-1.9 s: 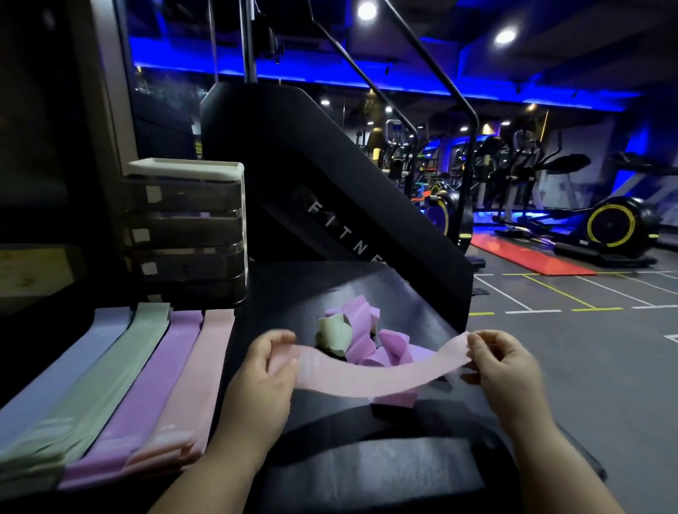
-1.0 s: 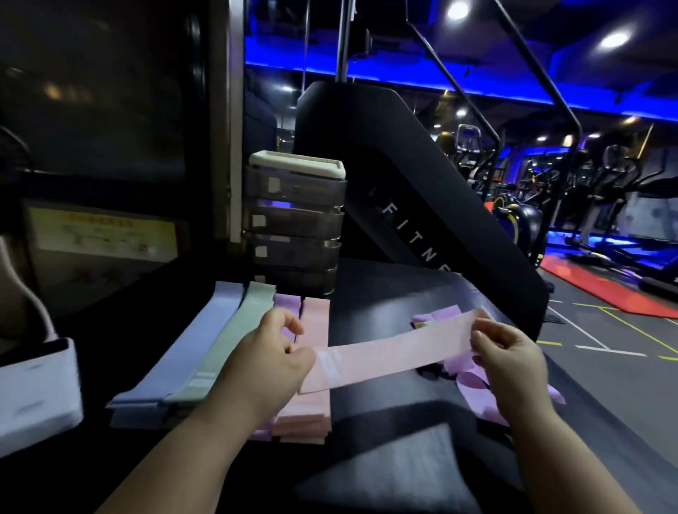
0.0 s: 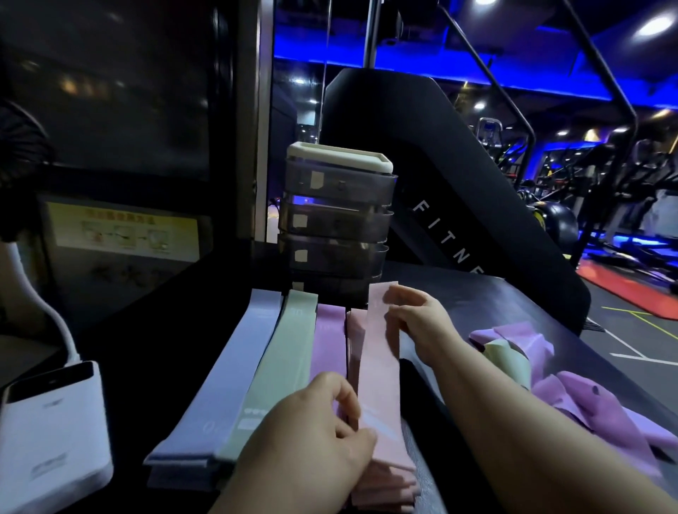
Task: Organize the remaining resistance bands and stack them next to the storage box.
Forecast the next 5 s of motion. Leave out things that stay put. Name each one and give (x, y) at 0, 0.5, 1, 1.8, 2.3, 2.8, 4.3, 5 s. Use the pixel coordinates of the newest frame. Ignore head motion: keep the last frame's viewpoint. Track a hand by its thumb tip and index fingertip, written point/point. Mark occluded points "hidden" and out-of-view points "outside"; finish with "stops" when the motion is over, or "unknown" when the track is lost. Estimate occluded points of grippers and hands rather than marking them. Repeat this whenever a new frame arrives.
pink resistance band: (380, 373) (372, 385) (374, 393) (372, 398) (373, 394) (381, 397) stops
purple resistance band: (599, 413) (599, 413) (599, 413) (599, 413) (599, 413) (599, 413) (639, 472) (631, 471)
left hand: (374, 416)/(354, 410) (375, 438)/(357, 428) (378, 448)/(356, 444) (383, 455)/(357, 451) (387, 444)/(359, 437) (447, 431)/(421, 427) (646, 493)/(646, 493) (618, 429)/(632, 443)
right hand: (389, 314)/(385, 293) (375, 334)/(367, 319) (367, 332)/(363, 319) (366, 333)/(367, 335) (374, 323)/(372, 306) (436, 362)/(429, 342) (618, 428)/(613, 413) (629, 431)/(625, 422)

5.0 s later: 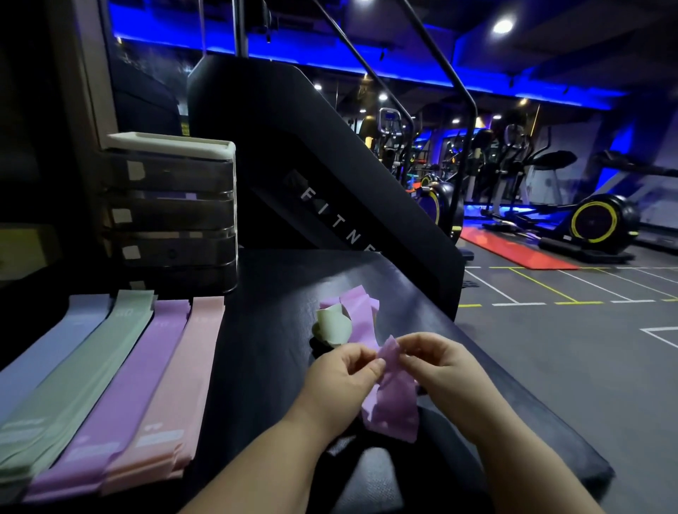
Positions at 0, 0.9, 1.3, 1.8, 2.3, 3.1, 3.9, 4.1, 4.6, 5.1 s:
purple resistance band: (393, 390) (371, 388) (390, 385) (391, 392) (385, 370) (380, 365) (388, 372) (392, 367) (405, 374) (377, 405)
left hand: (383, 359)/(387, 367) (355, 330)/(355, 335) (376, 344)/(352, 334) (410, 386)/(384, 359) (372, 348)/(383, 350) (383, 356)/(379, 333) (380, 363)/(383, 342) (393, 378)/(394, 354) (387, 367)/(404, 360) (380, 352)/(384, 350)
right hand: (395, 358)/(388, 352) (370, 361)/(373, 334) (395, 353)/(395, 355) (385, 347)/(392, 357) (400, 345)/(418, 325) (392, 331)/(382, 328) (389, 329)/(386, 334) (400, 319)/(395, 325) (449, 293)/(442, 307) (387, 333)/(377, 339)

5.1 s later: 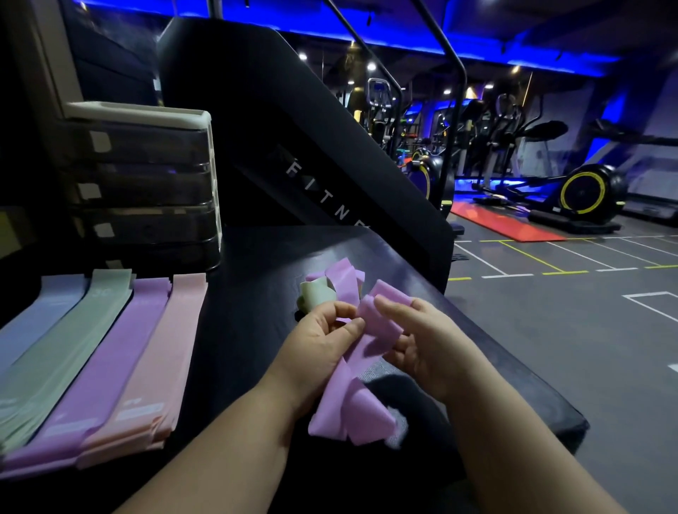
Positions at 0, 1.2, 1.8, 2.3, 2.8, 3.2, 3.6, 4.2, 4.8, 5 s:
purple resistance band: (360, 371) (386, 326) (397, 325) (403, 314) (386, 334) (382, 337) (378, 350) (370, 373) (361, 375) (362, 372)
left hand: (362, 319)/(366, 318) (346, 327)/(353, 317) (358, 328)/(356, 336) (335, 314)/(338, 317) (336, 343)/(338, 352) (323, 349)/(343, 336) (317, 365)/(321, 368) (301, 376)/(298, 362) (286, 399)/(273, 371) (284, 401)/(266, 387)
right hand: (368, 300)/(359, 306) (416, 286)/(423, 274) (443, 288)/(444, 276) (438, 294)/(442, 283) (429, 301)/(438, 292) (429, 308)/(431, 299) (426, 314)/(431, 302) (440, 338)/(432, 325) (450, 338)/(435, 337) (449, 338)/(435, 344)

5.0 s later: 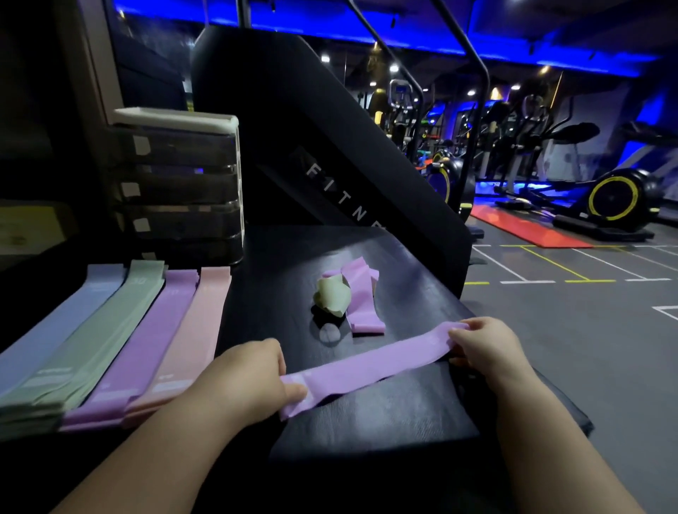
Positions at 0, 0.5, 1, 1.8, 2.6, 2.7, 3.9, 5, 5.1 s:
purple resistance band: (373, 366) (370, 368) (370, 370) (282, 324) (152, 322) (152, 324) (154, 349) (143, 339) (143, 339)
left hand: (300, 387)/(283, 373) (307, 382)/(291, 368) (295, 383)/(288, 384) (178, 374)/(170, 388) (67, 364)/(44, 368) unknown
right hand: (458, 339)/(445, 344) (448, 337)/(443, 345) (444, 332)/(438, 328) (370, 264)/(363, 256) (202, 244)/(196, 242) unknown

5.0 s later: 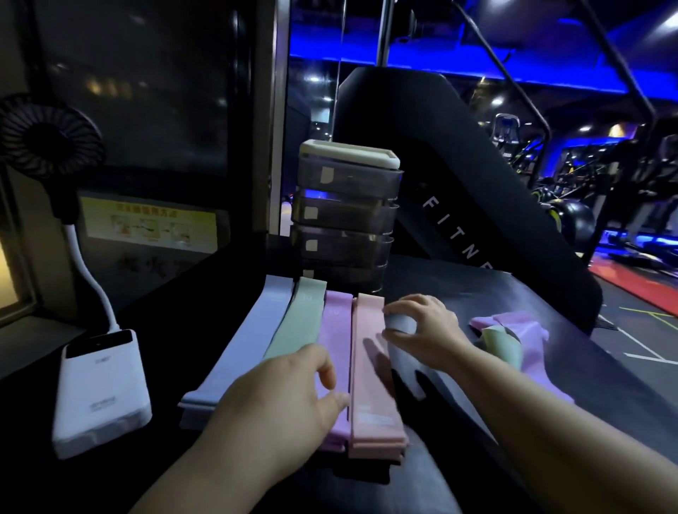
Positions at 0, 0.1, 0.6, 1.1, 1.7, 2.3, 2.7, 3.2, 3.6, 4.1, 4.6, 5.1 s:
purple resistance band: (528, 341) (528, 341) (528, 341) (571, 368) (635, 451) (604, 433) (597, 435) (576, 427) (586, 438) (595, 453) (609, 420) (646, 408)
green resistance band: (500, 346) (500, 346) (500, 346) (532, 355) (655, 385) stops
left hand: (352, 380)/(328, 381) (370, 384)/(349, 384) (504, 388)/(486, 378) (573, 397)/(585, 374) (627, 427)/(619, 431) (611, 396)/(620, 412) (595, 386)/(619, 409) (572, 376)/(597, 389) (595, 390)/(631, 405) (618, 437)/(661, 420) (576, 423)/(599, 407) (607, 450)/(585, 438)
right hand: (382, 330)/(380, 308) (407, 342)/(406, 320) (511, 382)/(544, 356) (599, 435)/(581, 418) (650, 425)/(655, 436) (648, 406)/(660, 421) (660, 385)/(637, 394) (676, 424)/(640, 390) (673, 389)/(609, 390) (635, 389)/(612, 398) outside outside

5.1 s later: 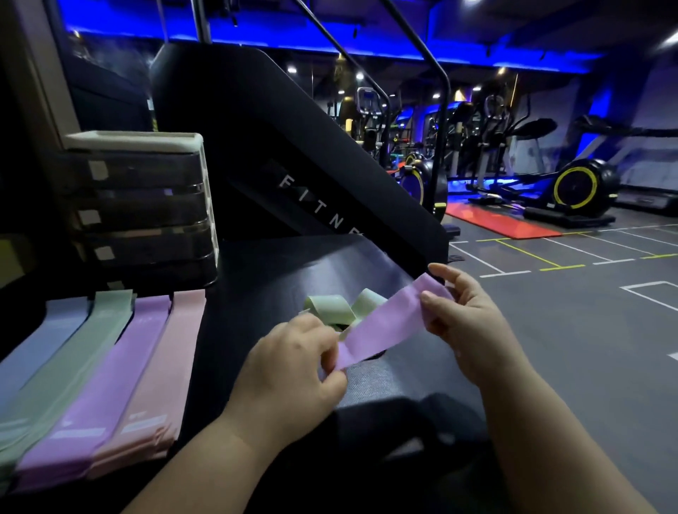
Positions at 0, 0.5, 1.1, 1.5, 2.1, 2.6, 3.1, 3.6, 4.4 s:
purple resistance band: (385, 325) (404, 354) (363, 382) (357, 381) (363, 364) (377, 365) (375, 370) (397, 345) (390, 326)
left hand: (339, 373)/(322, 369) (381, 396)/(368, 367) (350, 334)/(363, 348) (355, 327)/(378, 329) (368, 312)/(377, 315) (381, 322)/(395, 316) (378, 322)/(397, 310) (369, 403)/(381, 374) (304, 338)/(318, 321)
right hand: (417, 294)/(424, 268) (429, 316)/(424, 302) (412, 315)/(422, 293) (367, 339)/(372, 332) (385, 295)/(379, 298) (382, 293)/(381, 298) (375, 297)/(355, 300) (455, 262)/(451, 263) (474, 288)/(471, 286)

